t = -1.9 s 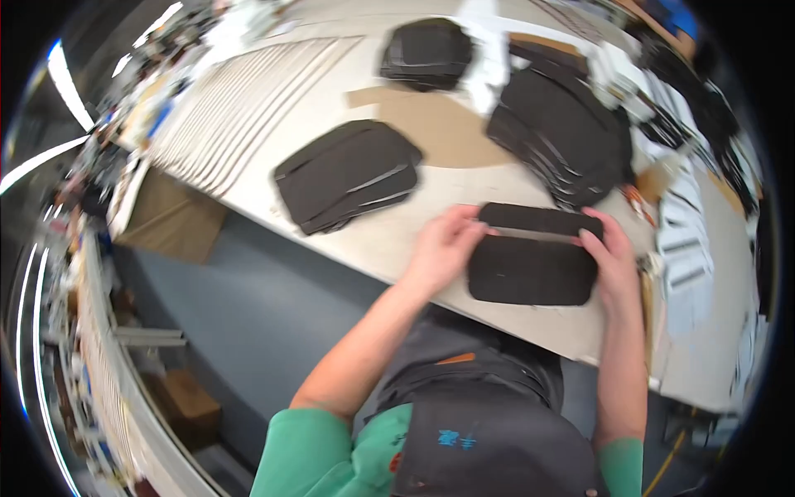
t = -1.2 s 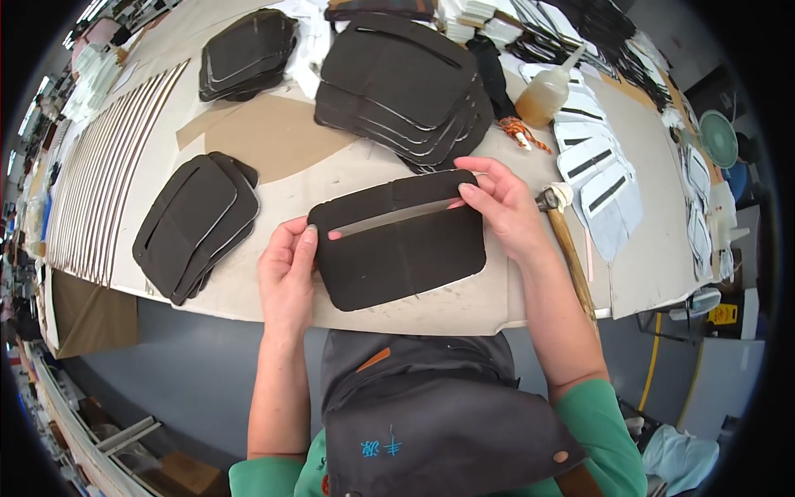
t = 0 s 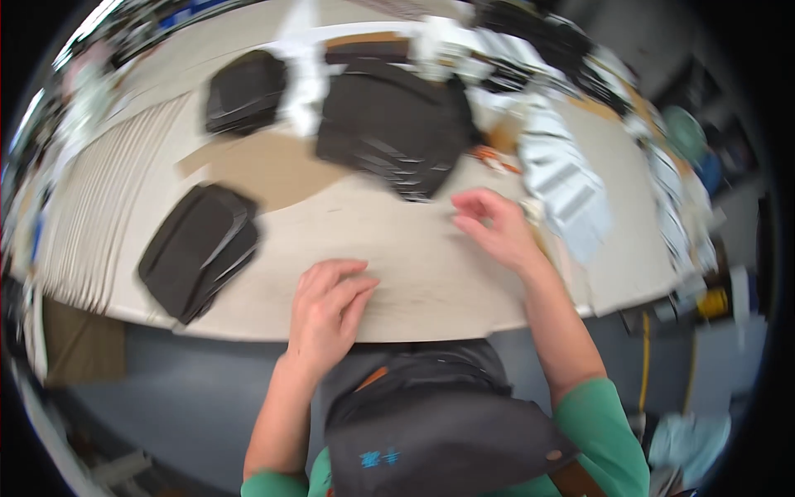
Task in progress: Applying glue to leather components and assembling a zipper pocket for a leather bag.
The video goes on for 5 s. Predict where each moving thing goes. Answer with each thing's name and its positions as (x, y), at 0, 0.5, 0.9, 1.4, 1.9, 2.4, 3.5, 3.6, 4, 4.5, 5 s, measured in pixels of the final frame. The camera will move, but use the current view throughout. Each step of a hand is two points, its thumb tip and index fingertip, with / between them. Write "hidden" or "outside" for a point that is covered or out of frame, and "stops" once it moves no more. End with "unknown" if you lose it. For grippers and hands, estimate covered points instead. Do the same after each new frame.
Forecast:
white-backed slotted panel with loose thread: (580, 214) (594, 212) (591, 208) (477, 265) (482, 252) (471, 268) (399, 314) (402, 309) (402, 307) (413, 302) (410, 299)
white-backed slotted panel: (562, 184) (562, 184) (562, 184) (492, 173) (471, 160) (582, 174) (575, 201) stops
left hand: (362, 292)/(368, 280) (388, 296)/(393, 292) (386, 297)/(390, 293) (398, 290)/(377, 247) (426, 294)/(432, 275) (417, 300)/(424, 293) (401, 319)/(406, 304) (400, 318)/(407, 303) (437, 318)/(444, 294) (432, 323)/(439, 295) (434, 298)/(427, 291)
right hand: (458, 224)/(457, 201) (556, 237)/(564, 206) (591, 234)/(591, 216) (458, 248)/(449, 228) (478, 169)/(492, 149) (615, 184)/(618, 176) (387, 269)/(392, 262) (400, 264)/(405, 256) (423, 274)/(429, 266) (434, 261)/(439, 260) (433, 259)/(432, 265)

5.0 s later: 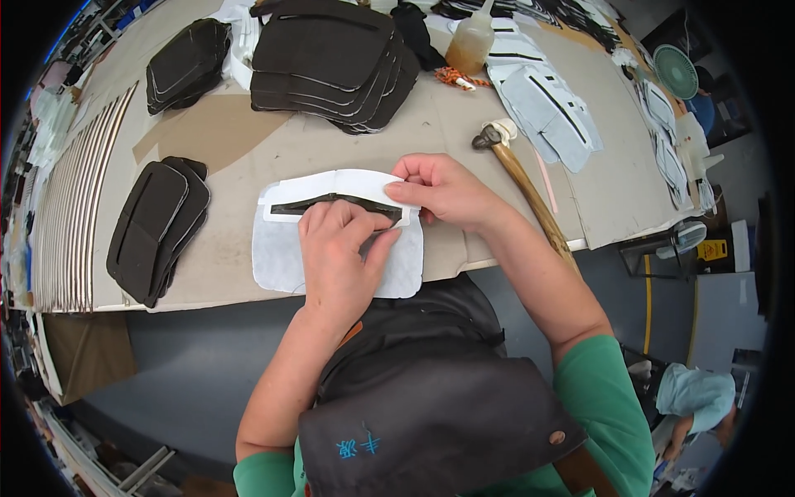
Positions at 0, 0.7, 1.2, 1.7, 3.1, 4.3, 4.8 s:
white-backed slotted panel with loose thread: (338, 235) (343, 235) (342, 238) (342, 238) (397, 256) (388, 260) (389, 258)
left hand: (392, 234)/(382, 228) (396, 232)/(393, 224) (393, 237)/(388, 231) (392, 236)/(386, 230) (333, 245)/(338, 233) (322, 241)/(315, 213) (323, 243)/(322, 216)
right hand: (385, 191)/(386, 198) (393, 206)/(392, 202) (423, 212)/(404, 213) (420, 211)/(416, 219) (417, 245)/(414, 228) (351, 262)/(355, 257) (348, 262)/(361, 257)

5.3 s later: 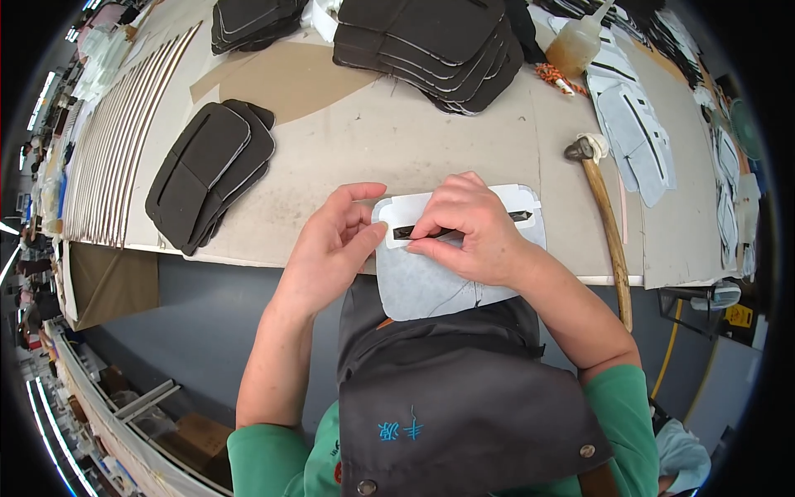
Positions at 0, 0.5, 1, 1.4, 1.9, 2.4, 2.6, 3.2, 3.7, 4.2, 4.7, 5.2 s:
white-backed slotted panel with loose thread: (457, 251) (460, 252) (456, 251) (451, 255) (448, 253) (447, 253) (445, 254) (446, 252) (419, 235) (421, 237) (428, 235) (428, 235)
left hand: (384, 228)/(381, 196) (388, 239)/(376, 198) (383, 232)/(387, 197) (385, 236)/(392, 197) (362, 231)/(383, 233) (361, 233)/(373, 239) (350, 244)/(376, 243) (334, 254)/(358, 235) (375, 221)/(374, 195) (369, 228)/(372, 209) (401, 228)/(411, 210) (414, 250)/(419, 214)
right hand: (417, 247)/(426, 243) (420, 248)/(427, 244) (417, 247)/(426, 242) (413, 248)/(422, 245) (408, 246)/(415, 244) (411, 247)/(416, 239) (410, 245)/(415, 241) (414, 237)/(420, 238) (405, 210)/(392, 203) (450, 224)/(433, 209) (458, 220)/(442, 211) (452, 236)/(433, 221)

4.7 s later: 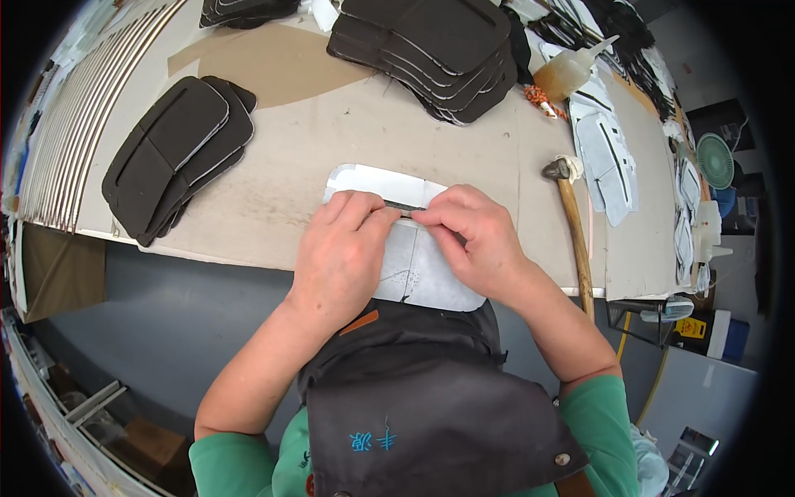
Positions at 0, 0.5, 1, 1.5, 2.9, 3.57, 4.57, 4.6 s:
left hand: (380, 232)/(394, 213) (391, 255)/(401, 219) (400, 249)/(413, 222) (393, 250)/(415, 222) (380, 256)/(402, 222) (387, 258)/(390, 222) (345, 243)/(347, 224) (346, 243)/(347, 224)
right hand: (437, 227)/(423, 217) (431, 243)/(415, 226) (444, 246)/(428, 230) (460, 251)/(446, 236) (477, 250)/(472, 218) (437, 247)/(416, 229) (384, 221)/(358, 207) (383, 220)/(355, 208)

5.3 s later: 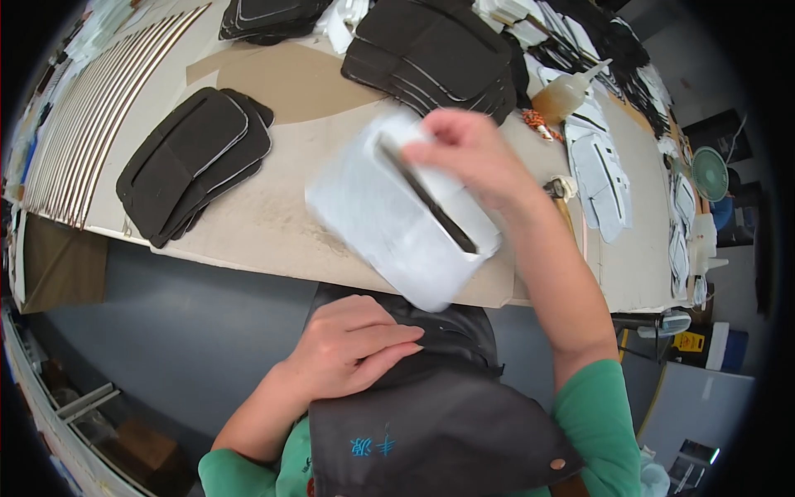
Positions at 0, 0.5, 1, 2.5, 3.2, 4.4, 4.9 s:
white-backed slotted panel with loose thread: (404, 211) (431, 210) (431, 210) (428, 213) stops
left hand: (411, 346)/(416, 332) (377, 252)/(383, 231) (386, 257)/(385, 223) (408, 255)/(411, 232) (413, 286)/(422, 252) (411, 257)/(416, 235) (412, 261)/(417, 245)
right hand: (406, 155)/(412, 149) (510, 258)/(519, 266) (435, 257)/(437, 232) (437, 234)/(430, 231) (438, 241)/(434, 236) (440, 249)/(436, 241) (449, 262)/(436, 253)

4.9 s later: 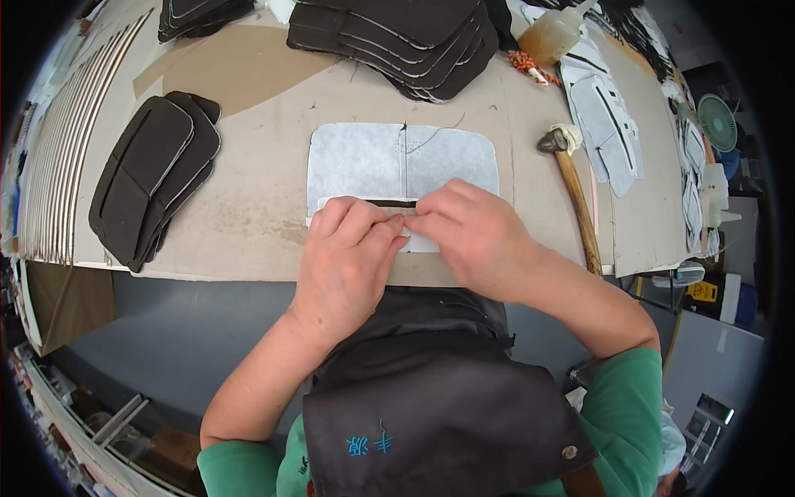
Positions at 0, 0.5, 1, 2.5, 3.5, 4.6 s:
left hand: (397, 242)/(398, 225) (382, 245)/(402, 218) (378, 252)/(406, 224) (335, 243)/(333, 217) (385, 246)/(393, 223) (378, 218)/(386, 206)
right hand: (439, 238)/(423, 230) (453, 237)/(435, 229) (480, 241)/(464, 231) (384, 238)/(345, 218) (430, 239)/(409, 225) (418, 215)/(414, 200)

